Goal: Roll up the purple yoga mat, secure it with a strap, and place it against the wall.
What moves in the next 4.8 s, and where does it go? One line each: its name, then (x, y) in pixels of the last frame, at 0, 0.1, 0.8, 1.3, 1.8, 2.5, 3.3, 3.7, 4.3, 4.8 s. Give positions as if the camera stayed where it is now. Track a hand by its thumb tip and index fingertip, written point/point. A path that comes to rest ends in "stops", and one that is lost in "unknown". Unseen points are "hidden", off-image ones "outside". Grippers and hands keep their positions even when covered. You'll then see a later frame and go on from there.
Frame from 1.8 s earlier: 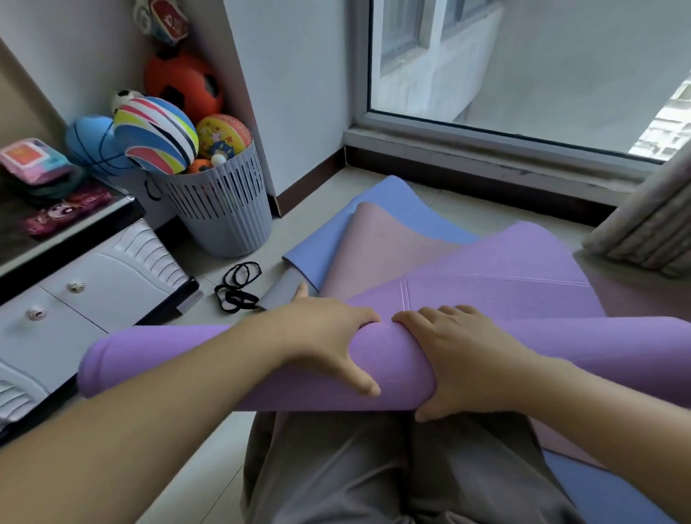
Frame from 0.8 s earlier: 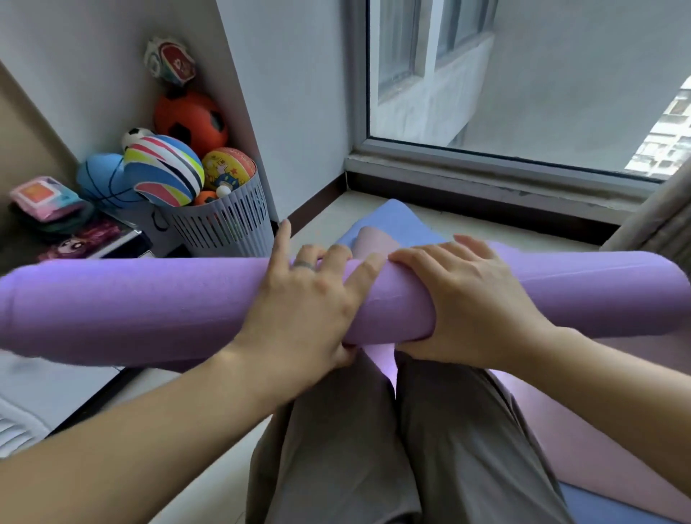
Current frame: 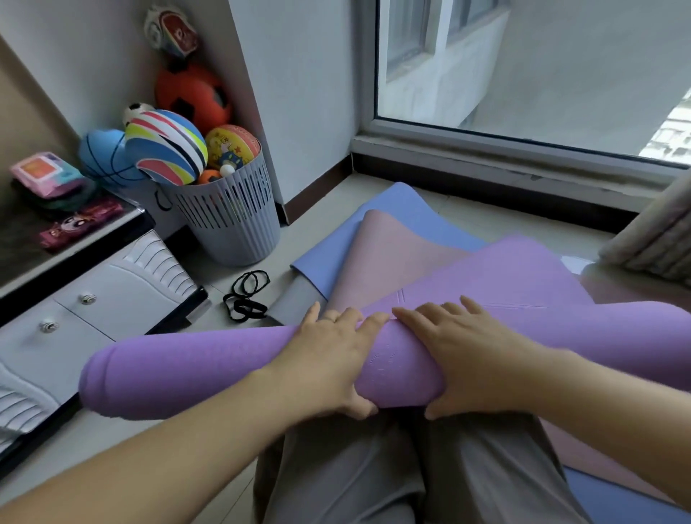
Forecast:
purple yoga mat: (397, 361) (394, 357) (406, 388) (410, 369) (409, 349) (390, 307) (391, 360) (392, 347) (409, 380) (401, 357)
left hand: (378, 403)/(390, 304) (378, 396)/(388, 302) (381, 424)/(402, 324) (388, 394)/(393, 306) (389, 384)/(403, 286) (365, 345)/(386, 238) (376, 403)/(384, 303) (377, 386)/(383, 286) (391, 418)/(395, 338) (393, 395)/(398, 303)
right hand: (417, 410)/(387, 303) (419, 408)/(386, 302) (428, 443)/(399, 344) (427, 423)/(399, 324) (424, 394)/(404, 309) (407, 356)/(394, 267) (408, 411)/(380, 307) (402, 392)/(385, 291) (431, 439)/(400, 316) (423, 406)/(404, 299)

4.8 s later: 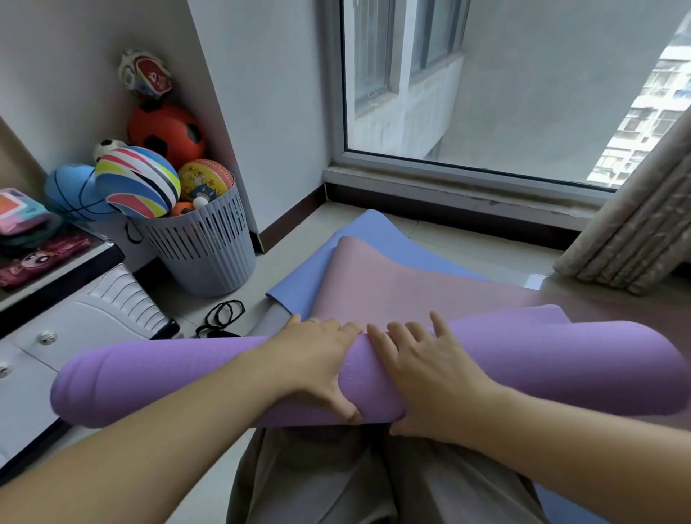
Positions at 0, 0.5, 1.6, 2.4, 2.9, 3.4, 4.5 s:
purple yoga mat: (369, 376) (379, 272) (371, 387) (368, 335) (375, 391) (363, 368) (367, 381)
left hand: (361, 414)/(365, 324) (367, 300)/(381, 211) (359, 424)/(362, 327) (369, 369)/(360, 272) (373, 434)/(367, 350) (359, 411)/(351, 322) (360, 419)/(349, 349)
right hand: (391, 423)/(370, 320) (390, 314)/(393, 236) (400, 446)/(368, 329) (384, 384)/(378, 299) (418, 474)/(384, 347) (408, 440)/(366, 321) (396, 444)/(354, 338)

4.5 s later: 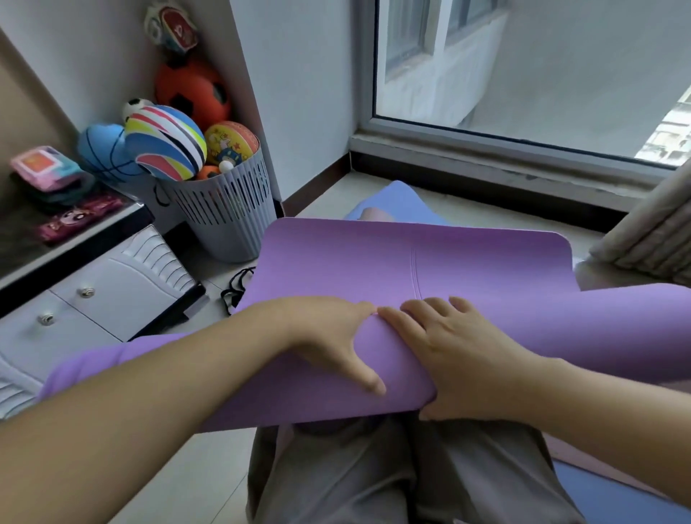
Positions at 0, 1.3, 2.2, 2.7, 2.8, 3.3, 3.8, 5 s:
purple yoga mat: (394, 351) (408, 367) (404, 399) (407, 370) (398, 365) (399, 356) (394, 386) (390, 378)
left hand: (387, 387)/(376, 320) (401, 429)/(410, 313) (396, 463)/(388, 345) (397, 428)/(398, 308) (395, 416)/(391, 309) (388, 406)/(400, 287) (385, 430)/(393, 310) (368, 410)/(389, 297)
right hand: (421, 414)/(382, 309) (419, 423)/(385, 328) (430, 483)/(389, 348) (421, 424)/(391, 301) (409, 444)/(385, 298) (413, 407)/(385, 314) (414, 474)/(391, 324) (420, 450)/(392, 317)

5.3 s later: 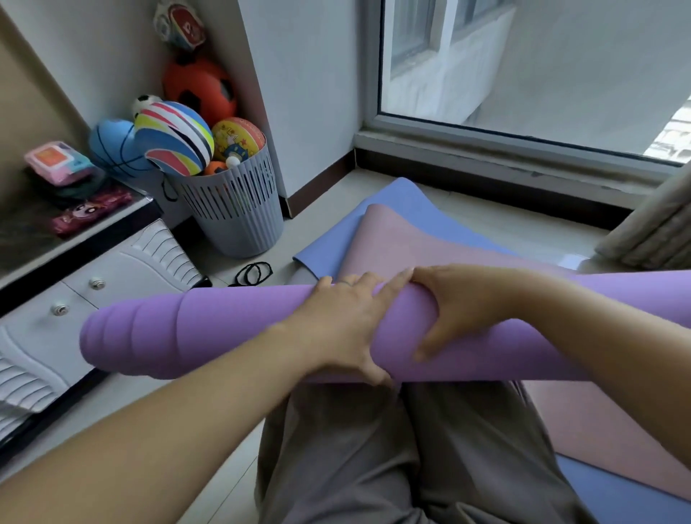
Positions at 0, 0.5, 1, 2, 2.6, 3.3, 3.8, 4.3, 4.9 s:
purple yoga mat: (402, 333) (424, 294) (525, 107) (492, 225) (507, 211) (546, 201) (531, 199) (507, 256) (498, 275)
left hand: (394, 381)/(410, 262) (394, 329)/(395, 244) (509, 151)/(485, 114) (472, 167)/(446, 179) (474, 39)/(480, 162) (540, 82)/(492, 173) (534, 123)/(489, 176) (506, 209)/(480, 232) (518, 218)/(487, 263)
right hand: (408, 354)/(395, 284) (485, 261)/(461, 283) (499, 133)/(542, 107) (550, 198)/(527, 226) (646, 94)/(545, 220) outside/(543, 138) (650, 46)/(536, 113) (561, 162)/(501, 198) (535, 190)/(481, 234)

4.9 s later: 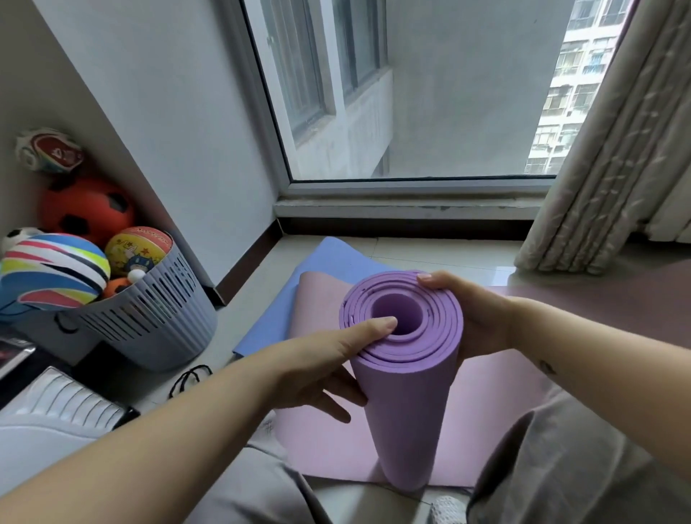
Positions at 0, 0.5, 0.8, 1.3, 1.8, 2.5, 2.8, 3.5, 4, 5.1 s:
purple yoga mat: (404, 384) (410, 391) (412, 385) (409, 391) (414, 406) (396, 384) (392, 360) (388, 341) (262, 379) (232, 383)
left hand: (400, 327)/(396, 363) (423, 309)/(401, 261) (442, 314)/(408, 257) (430, 314)/(415, 260) (439, 340)/(419, 263) (343, 267)/(338, 213) (418, 291)/(388, 225) (335, 336)/(321, 291) (207, 396)/(194, 363) (187, 425)/(193, 423)
right hand: (410, 289)/(382, 330) (413, 284)/(385, 323) (417, 271)/(397, 300) (411, 276)/(418, 309) (414, 277)/(429, 309) (417, 301)/(366, 300) (416, 300)/(411, 271) (369, 333)/(336, 293) (222, 384)/(200, 369) (168, 388)/(166, 382)

